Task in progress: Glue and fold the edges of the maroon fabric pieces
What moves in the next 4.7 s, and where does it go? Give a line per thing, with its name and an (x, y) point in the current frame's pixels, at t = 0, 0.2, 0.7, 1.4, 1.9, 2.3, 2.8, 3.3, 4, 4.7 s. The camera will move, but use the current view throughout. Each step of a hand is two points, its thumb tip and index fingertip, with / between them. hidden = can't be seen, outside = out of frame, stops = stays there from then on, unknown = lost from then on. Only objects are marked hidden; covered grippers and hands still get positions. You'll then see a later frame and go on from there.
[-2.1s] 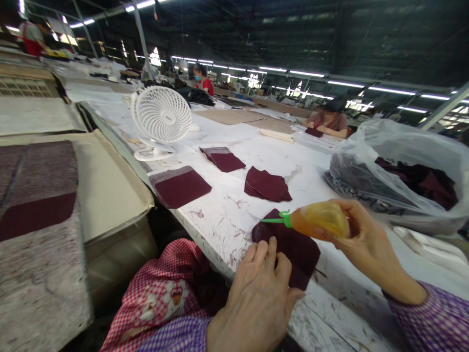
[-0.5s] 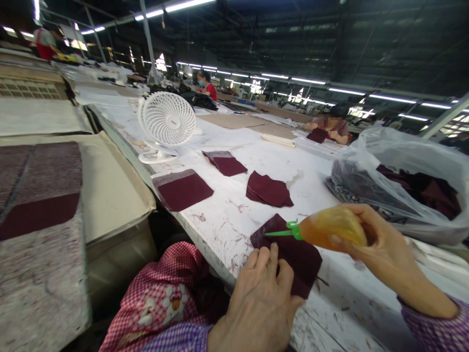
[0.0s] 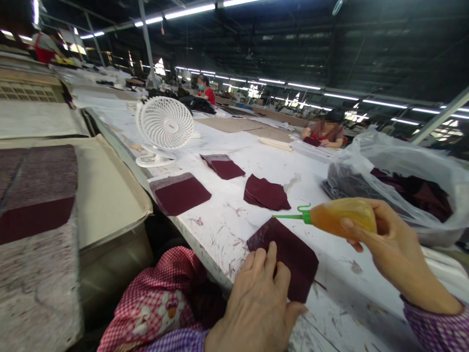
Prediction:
glue bottle with green nozzle: (340, 218) (327, 228) (342, 217) (333, 219) (338, 213) (377, 203) (324, 217) (323, 221) (331, 212) (364, 202)
left hand: (303, 305)/(284, 266) (309, 298)/(284, 262) (307, 296)/(284, 265) (304, 297)/(285, 266) (305, 297)/(285, 263) (304, 290)/(283, 255) (292, 269)/(280, 247) (292, 268)/(279, 245) (290, 269)/(280, 246) (288, 269)/(279, 245)
right hand: (338, 220)/(348, 206) (326, 232)/(335, 214) (341, 220)/(346, 207) (332, 220)/(338, 211) (341, 207)/(336, 208) (377, 195)/(374, 198) (324, 218)/(329, 209) (325, 221)/(333, 210) (333, 212)/(338, 204) (376, 193)/(363, 197)

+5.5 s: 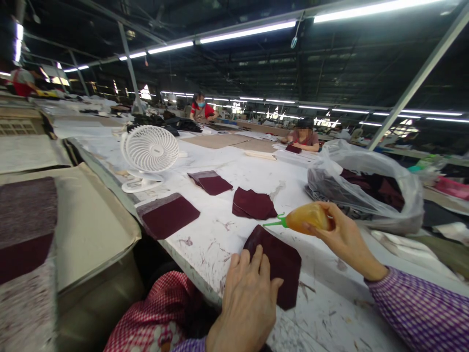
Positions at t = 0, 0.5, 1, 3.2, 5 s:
maroon fabric piece: (276, 262) (276, 263) (276, 261) (244, 269) (111, 245)
left hand: (275, 277)/(267, 256) (274, 276)/(267, 255) (271, 273)/(268, 255) (226, 269)/(234, 263) (86, 242)/(69, 249)

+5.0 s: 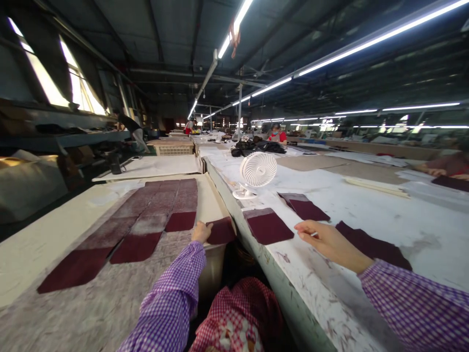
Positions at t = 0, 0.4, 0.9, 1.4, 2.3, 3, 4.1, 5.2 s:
maroon fabric piece: (267, 226) (267, 226) (264, 221) (286, 253) (316, 231) outside (287, 313) (313, 316)
maroon fabric piece: hidden hidden hidden hidden (299, 262) (290, 255) stops
left hand: (212, 224)/(204, 225) (218, 219)/(216, 220) (256, 222)/(250, 220) (254, 243)/(255, 241) (293, 269)/(291, 265) (356, 313)/(344, 290) (295, 284)/(284, 263) (314, 286)/(304, 266)
right hand: (300, 234)/(296, 231) (292, 228)/(287, 221) (272, 237)/(268, 233) (300, 271)/(300, 276) (339, 224)/(338, 230) (369, 322)/(347, 322) outside/(387, 332) outside

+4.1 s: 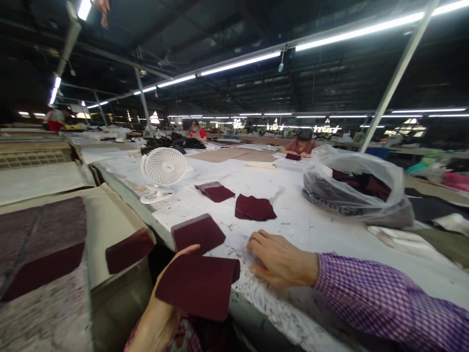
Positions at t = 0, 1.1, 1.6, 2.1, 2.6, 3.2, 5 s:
maroon fabric piece: (199, 284) (209, 272) (244, 258) (260, 268) (258, 264) (260, 267) (256, 269)
left hand: (194, 256)/(193, 245) (199, 249)/(202, 238) (219, 279)/(222, 256) (241, 239)/(246, 239) (246, 236)/(250, 236) (246, 238)/(251, 240) (222, 252)/(224, 259)
right hand: (256, 262)/(253, 251) (296, 213)/(288, 208) (246, 235)/(248, 242) (259, 246)/(270, 251) (257, 227)/(253, 231) (255, 230)/(255, 234) unknown

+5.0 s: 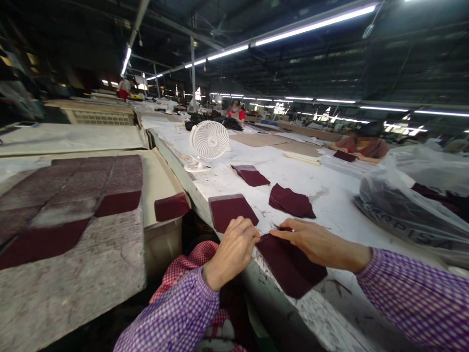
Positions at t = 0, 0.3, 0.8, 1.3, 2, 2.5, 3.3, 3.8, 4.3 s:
maroon fabric piece: (292, 264) (291, 266) (286, 266) (286, 234) (225, 202) (211, 195) (229, 186) (223, 199) hidden
maroon fabric piece: (232, 211) (232, 211) (232, 211) (232, 211) (232, 211) (232, 211) (243, 213) (242, 217) (248, 213)
left hand: (257, 235)/(257, 242) (259, 240)/(258, 244) (250, 231)/(253, 234) (232, 224)/(237, 229) (216, 200)/(216, 203) (194, 191)/(190, 186) (234, 215)/(238, 209) (235, 214)/(235, 206) (239, 213)/(241, 211)

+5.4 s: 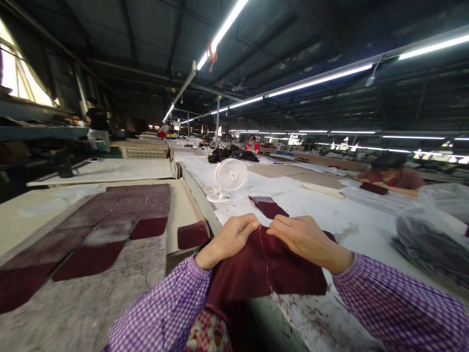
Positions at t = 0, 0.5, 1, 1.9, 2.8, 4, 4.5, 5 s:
maroon fabric piece: (238, 271) (262, 227) (252, 229) stops
maroon fabric piece: (293, 266) (314, 259) (277, 261) (300, 256) (286, 305) (296, 289) (297, 294) (297, 295)
left hand: (257, 222)/(252, 234) (245, 208)/(247, 209) (230, 208)/(232, 203) (247, 238)/(260, 248) (273, 255)/(277, 249) (284, 257)/(290, 262) (284, 259)/(290, 264) (280, 261)/(283, 264)
right hand: (269, 235)/(276, 240) (272, 222)/(264, 225) (262, 231)/(259, 234) (294, 224)/(292, 224) (293, 274)/(286, 248) (303, 255)/(296, 254) (300, 259)/(297, 260) (298, 262)/(286, 261)

